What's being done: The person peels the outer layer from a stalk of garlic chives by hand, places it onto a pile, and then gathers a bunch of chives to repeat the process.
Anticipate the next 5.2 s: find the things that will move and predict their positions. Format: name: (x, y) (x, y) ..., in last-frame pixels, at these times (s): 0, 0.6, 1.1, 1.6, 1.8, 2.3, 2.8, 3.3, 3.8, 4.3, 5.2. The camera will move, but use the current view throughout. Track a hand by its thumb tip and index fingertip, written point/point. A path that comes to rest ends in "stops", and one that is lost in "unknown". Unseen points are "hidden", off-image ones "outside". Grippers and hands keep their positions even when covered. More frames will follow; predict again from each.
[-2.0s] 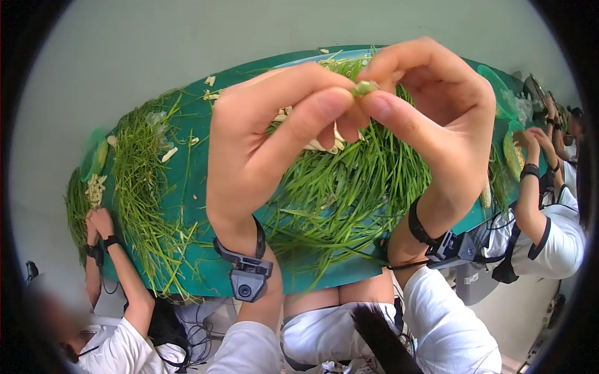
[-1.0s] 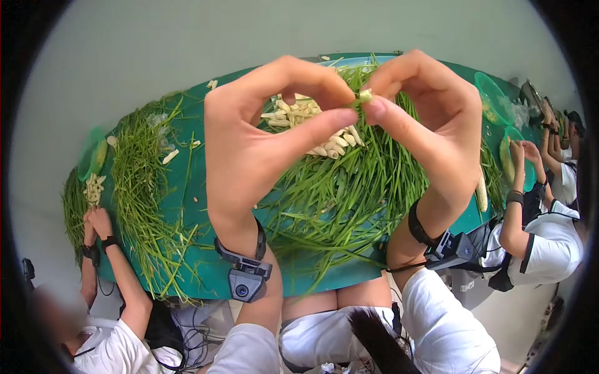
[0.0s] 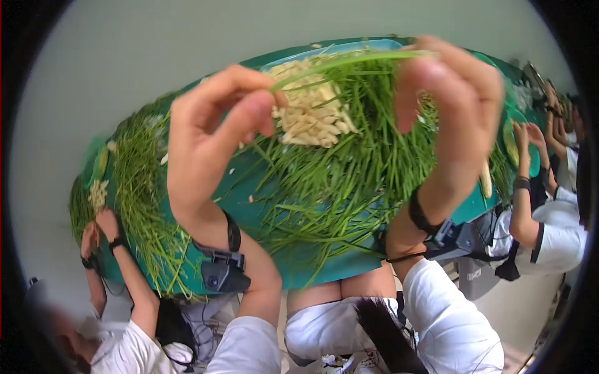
bunch of garlic chives: hidden hidden hidden hidden hidden (485, 102) (485, 102) (494, 89) (497, 83) (505, 76) (447, 66)
left hand: (273, 106)/(277, 104) (171, 92)/(164, 83) (208, 122)/(214, 114) (219, 131)/(215, 133) (213, 129)/(211, 131) (212, 106)/(210, 112) (215, 98)/(216, 103) (222, 93)/(228, 97) (213, 94)/(221, 99) (220, 94)/(225, 100) (376, 153)/(379, 93)
right hand: (424, 62)/(409, 101) (394, 78)/(384, 118) (344, 113)/(346, 116) (343, 116)/(355, 121) (353, 114)/(356, 112) (374, 108)/(379, 112) (469, 87)/(476, 83) (476, 92)/(482, 92) (481, 92)/(488, 94) (487, 74)/(492, 77) (440, 6)/(429, 35)

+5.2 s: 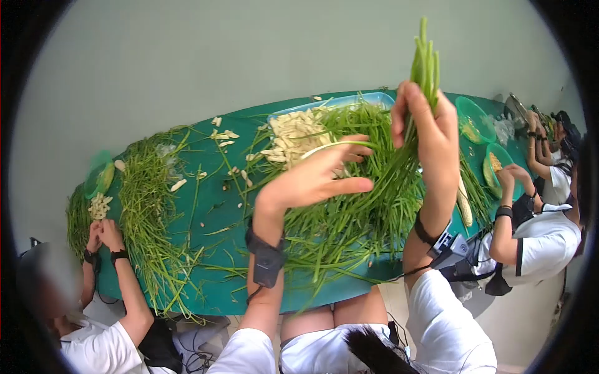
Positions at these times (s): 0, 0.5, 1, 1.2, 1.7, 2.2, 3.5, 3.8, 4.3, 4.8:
bunch of garlic chives: (415, 122) (398, 135) (374, 133) (404, 136) (383, 131) (318, 146) (398, 137) (407, 139) (412, 141) (409, 148)
thin chive stalk: (346, 143) (282, 111) (350, 103) (272, 110) hidden hidden hidden hidden hidden hidden
left hand: (367, 185)/(369, 143) (300, 105)/(314, 136) (324, 107)/(344, 142) (265, 112)/(267, 124) (382, 153)/(382, 142) (325, 128)/(330, 147) (337, 161)/(341, 143) (323, 148)/(322, 141) (355, 175)/(357, 156) (326, 157)/(325, 143)
right hand: (409, 85)/(401, 105) (383, 104)/(377, 117) (348, 115)/(337, 115) (381, 104)/(366, 108) (381, 108)/(357, 108) (337, 115)/(330, 110) (403, 97)/(392, 119) (421, 95)/(407, 117) (416, 99)/(406, 123) (418, 105)/(408, 133)

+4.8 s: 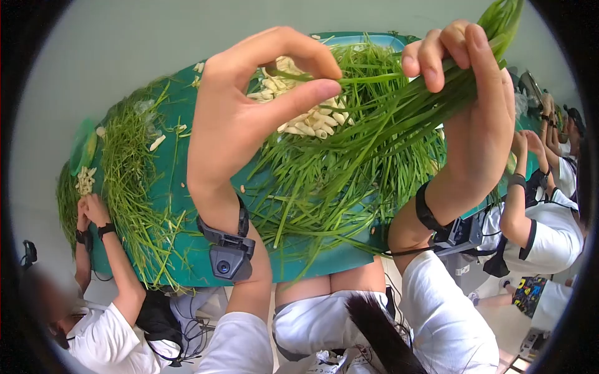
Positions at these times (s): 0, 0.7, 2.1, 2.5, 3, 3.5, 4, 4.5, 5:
bunch of garlic chives: (431, 98) (430, 82) (430, 99) (424, 101) (429, 99) (425, 97) (374, 103) (323, 92) (320, 91)
left hand: (326, 95)/(324, 73) (303, 83)/(302, 55) (337, 85)/(333, 65) (344, 98)/(347, 59) (356, 102)/(350, 64) (308, 84)/(307, 70) (294, 76)/(305, 53) (331, 41)/(359, 75) (297, 11)/(353, 41)
right hand: (488, 29)/(467, 69) (470, 24)/(437, 40) (421, 44)/(395, 64) (383, 77)/(371, 70) (394, 84)/(384, 79) (397, 86)/(381, 87) (342, 107)/(344, 132) (331, 125)/(314, 62) (350, 104)/(344, 135)

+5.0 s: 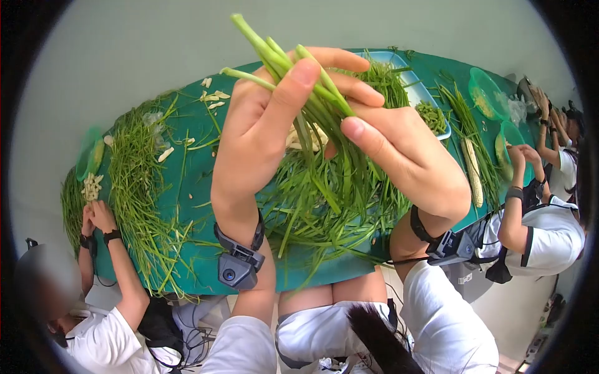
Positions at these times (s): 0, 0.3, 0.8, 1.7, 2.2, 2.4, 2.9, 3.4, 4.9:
bunch of garlic chives: (323, 112) (320, 116) (305, 110) (304, 121) (304, 118) (309, 117) (296, 118) (270, 130) (265, 154)
chive leaf: hidden hidden hidden hidden hidden hidden (369, 134) (351, 133) hidden
left hand: (304, 46)/(352, 66) (308, 48)/(345, 68) (302, 47)/(323, 66) (299, 65)/(313, 82) (296, 58)/(319, 76) (304, 61)/(325, 79) (291, 61)/(311, 76) (295, 60)/(310, 79) (305, 87)/(303, 123)
right hand: (349, 122)/(345, 149) (349, 116)/(350, 139) (333, 103)/(349, 92) (339, 93)/(331, 71) (341, 95)/(341, 77) (342, 96)/(344, 79) (361, 77)/(360, 71) (363, 75)/(365, 60) (399, 72)/(385, 62)

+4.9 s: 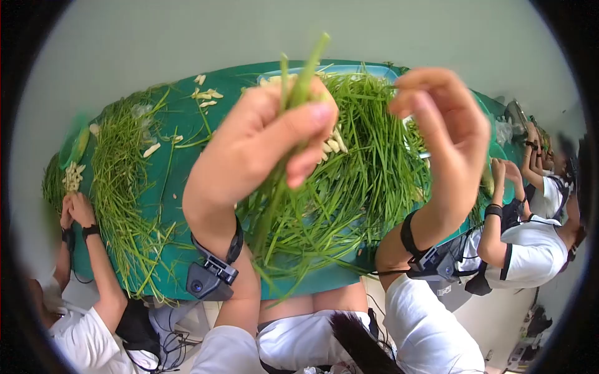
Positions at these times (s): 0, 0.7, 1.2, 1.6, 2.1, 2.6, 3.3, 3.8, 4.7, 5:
bunch of garlic chives: (279, 164) (312, 176) (311, 129) (277, 127) (194, 135) (276, 129) (295, 133) (279, 149) (271, 180) (269, 188)
garlic chive stalk: hidden hidden (344, 122) (453, 134) (474, 172) hidden hidden hidden hidden hidden
chive leaf: hidden hidden hidden hidden hidden hidden (345, 149) (438, 203) hidden hidden
left hand: (331, 100)/(320, 135) (358, 134)/(359, 156) (327, 44)/(349, 54) (288, 45)/(310, 58) (170, 53)/(196, 52) (293, 51)/(314, 62) (314, 49)/(348, 63) (330, 45)/(343, 76) (280, 37)/(304, 63) (247, 32)/(273, 54)
right hand: (415, 96)/(402, 85) (364, 130)/(366, 118) (343, 127)/(338, 114) (513, 99)/(494, 87) (518, 111)/(500, 128) (411, 82)/(397, 84) (352, 125)/(349, 128) (543, 174)/(507, 165) (289, 166)/(300, 152) (461, 84)/(448, 83)

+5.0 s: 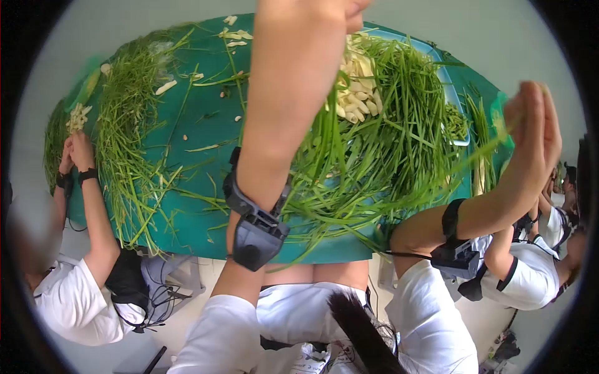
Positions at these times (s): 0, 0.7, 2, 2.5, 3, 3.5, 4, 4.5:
bunch of garlic chives: (326, 136) (354, 102) (414, 70) (390, 68) (403, 54) (422, 76) (324, 69) (248, 83)
garlic chive stalk: hidden hidden hidden (449, 61) (475, 32) (497, 77) (498, 74) (536, 137)
left hand: outside outside/(393, 7) (468, 42)/(453, 52) (442, 59)/(431, 80) (462, 25)/(455, 63) (480, 66)/(453, 101) outside/(377, 30) (274, 0)/(283, 22)
right hand: (535, 88)/(521, 82) (493, 69)/(482, 64) (442, 71)/(442, 35) (540, 87)/(547, 74) (538, 70)/(518, 31) (539, 84)/(512, 52) (563, 114)/(543, 73) (580, 174)/(569, 134)

